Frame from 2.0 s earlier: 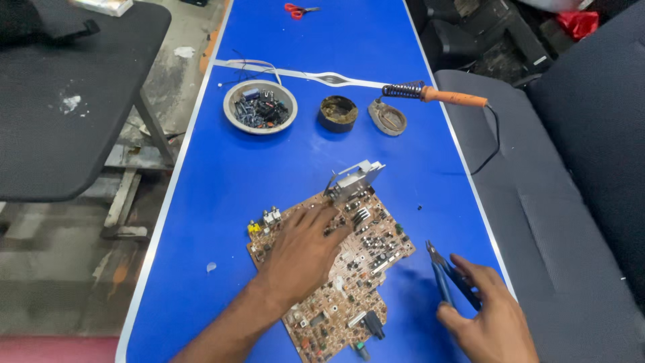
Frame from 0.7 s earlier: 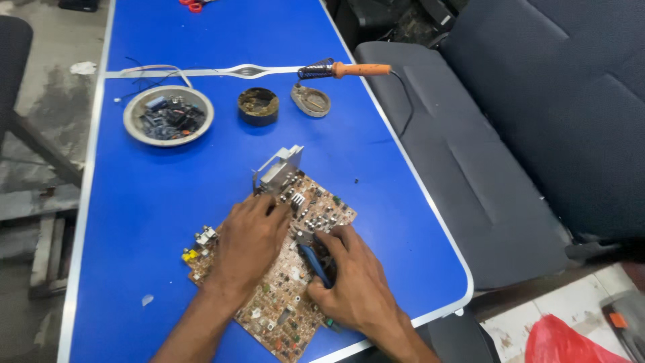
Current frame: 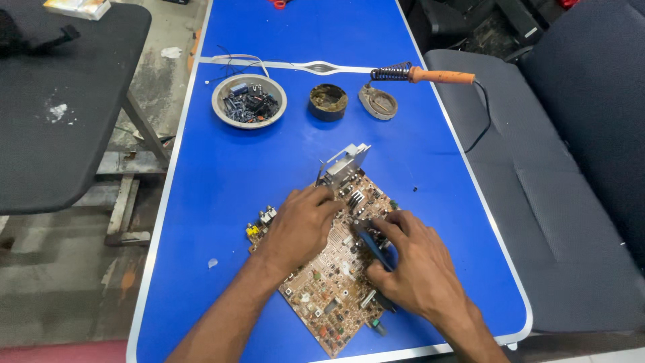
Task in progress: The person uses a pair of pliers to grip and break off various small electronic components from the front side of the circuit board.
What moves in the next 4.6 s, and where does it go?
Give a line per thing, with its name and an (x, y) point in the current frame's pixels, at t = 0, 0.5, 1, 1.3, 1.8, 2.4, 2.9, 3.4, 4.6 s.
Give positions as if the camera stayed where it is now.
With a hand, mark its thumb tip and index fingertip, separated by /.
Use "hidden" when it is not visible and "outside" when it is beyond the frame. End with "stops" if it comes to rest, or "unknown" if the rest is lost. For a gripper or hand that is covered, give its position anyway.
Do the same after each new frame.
blue-handled pliers: (374, 243) (364, 235) (361, 231) (363, 238) (352, 245) (356, 240) (361, 236) (350, 236) (423, 256)
left hand: (334, 211)/(344, 202) (335, 213)/(345, 204) (333, 209)/(343, 211) (333, 217)/(345, 207) (334, 217)/(346, 208) (336, 218)/(347, 208) (337, 219)/(348, 206) (339, 217)/(346, 206) (403, 195)/(407, 190)
right hand: (376, 266)/(375, 218) (366, 258)/(363, 213) (367, 250)/(358, 224) (362, 254)/(357, 222) (345, 261)/(357, 227) (349, 252)/(355, 230) (361, 253)/(356, 221) (344, 250)/(355, 221) (417, 271)/(427, 238)

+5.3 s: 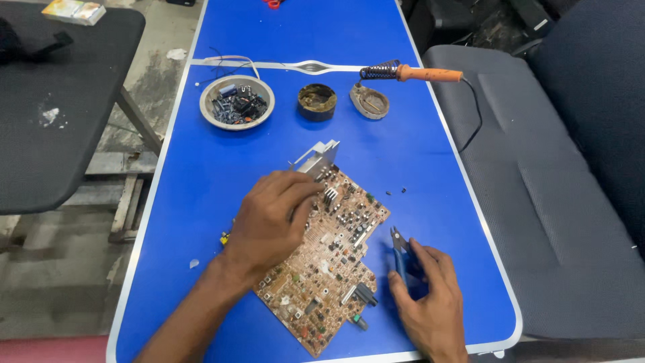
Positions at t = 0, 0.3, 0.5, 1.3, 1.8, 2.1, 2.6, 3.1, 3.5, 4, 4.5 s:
blue-handled pliers: (405, 257) (403, 255) (406, 256) (403, 256) (399, 259) (403, 278) (403, 307) (401, 304) (400, 305) (398, 304) (404, 295)
left hand: (311, 198)/(323, 186) (280, 193)/(279, 167) (284, 204)/(280, 177) (277, 209)/(287, 200) (278, 210)/(287, 201) (278, 210)/(287, 202) (278, 209)/(287, 201) (282, 210)/(287, 203) (286, 210)/(288, 200) (374, 302)/(371, 259) (371, 302)/(369, 260)
right hand: (394, 275)/(411, 240) (394, 273)/(410, 241) (395, 273)/(411, 242) (395, 274)/(408, 243) (392, 276)/(403, 244) (401, 298)/(405, 262) (400, 324)/(399, 285) (399, 322)/(393, 281) (397, 323)/(391, 283) (398, 319)/(388, 284) (412, 311)/(391, 274)

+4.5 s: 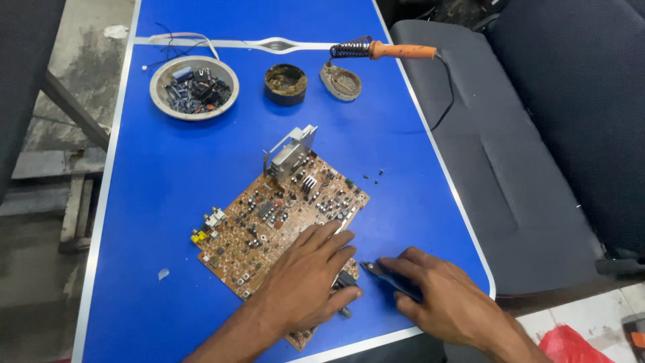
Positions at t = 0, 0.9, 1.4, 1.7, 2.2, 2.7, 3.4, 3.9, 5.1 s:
blue-handled pliers: (391, 279) (377, 278) (375, 263) (373, 257) (367, 247) (376, 261) (371, 271) (363, 273) (361, 276)
left hand: (360, 291)/(354, 248) (295, 237)/(308, 229) (299, 237)/(309, 229) (300, 239)/(308, 229) stops
right hand: (399, 295)/(376, 259) (378, 296)/(363, 252) (381, 277)/(356, 247) (379, 272)/(352, 247) (382, 259)/(346, 246) (377, 277)/(356, 250) (366, 282)/(361, 249) (358, 284)/(357, 254) (357, 287)/(354, 256)

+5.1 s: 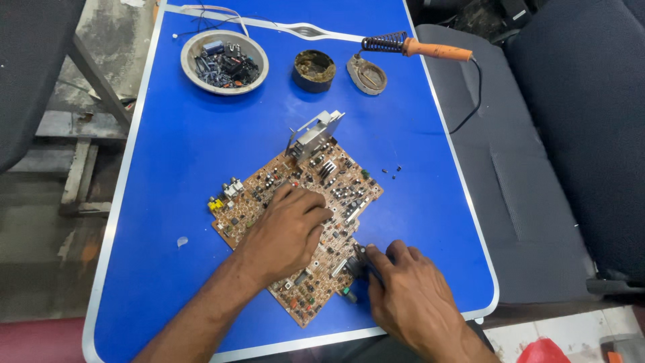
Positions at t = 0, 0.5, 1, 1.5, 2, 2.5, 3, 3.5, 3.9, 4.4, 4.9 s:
blue-handled pliers: (374, 267) (378, 264) (381, 252) (407, 242) (395, 224) (405, 241) (375, 262) (369, 266) (366, 265) (366, 263) (367, 249)
tiny black component: hidden hidden hidden (383, 221) (385, 205) (392, 194) stops
right hand: (370, 278)/(369, 247) (372, 267)/(367, 249) (375, 259)/(363, 245) (406, 251)/(404, 223) (387, 223)/(385, 219) (397, 268)/(390, 219) (383, 280)/(369, 237) (379, 268)/(370, 252) (372, 278)/(368, 244) (372, 277)/(367, 240) (380, 255)/(368, 222)

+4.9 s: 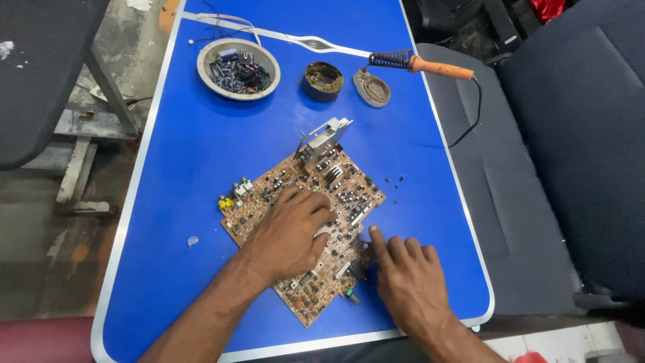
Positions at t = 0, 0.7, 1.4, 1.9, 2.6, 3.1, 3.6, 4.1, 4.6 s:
blue-handled pliers: (371, 254) (419, 201) (403, 267) (387, 306) (372, 305) (377, 307) (370, 302) (412, 236) (420, 272)
tiny black component: hidden hidden hidden hidden hidden hidden hidden (397, 213) (385, 200)
left hand: (327, 238)/(337, 216) (328, 235)/(335, 218) (330, 244)/(341, 219) (337, 259)/(350, 247) (332, 260)/(348, 248) (335, 258)/(347, 248) (336, 259)/(346, 250) (336, 261)/(347, 248) (333, 254)/(347, 238)
right hand: (383, 261)/(373, 228) (424, 220)/(418, 178) (395, 288)/(389, 244) (391, 331)/(385, 278) (376, 330)/(373, 279) (374, 323)/(371, 285) (373, 324)/(375, 281) (412, 250)/(414, 219) (415, 290)/(416, 249)

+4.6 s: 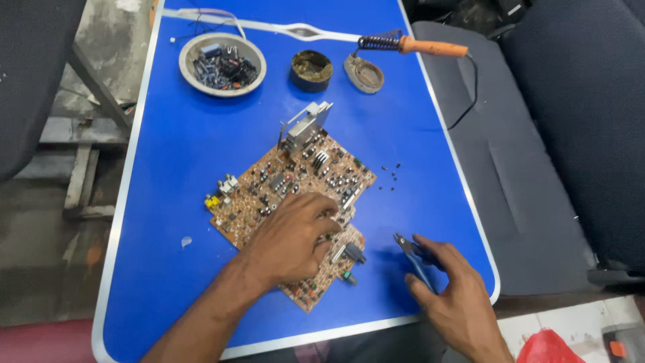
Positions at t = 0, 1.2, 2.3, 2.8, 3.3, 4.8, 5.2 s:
blue-handled pliers: (416, 260) (351, 301) (353, 298) (343, 289) (358, 275) (413, 224) (405, 216)
right hand: (412, 279)/(412, 237) (349, 318)/(353, 273) (348, 313)/(353, 274) (351, 300)/(348, 271) (371, 285)/(366, 262) (415, 244)/(400, 200) (411, 239)/(408, 193)

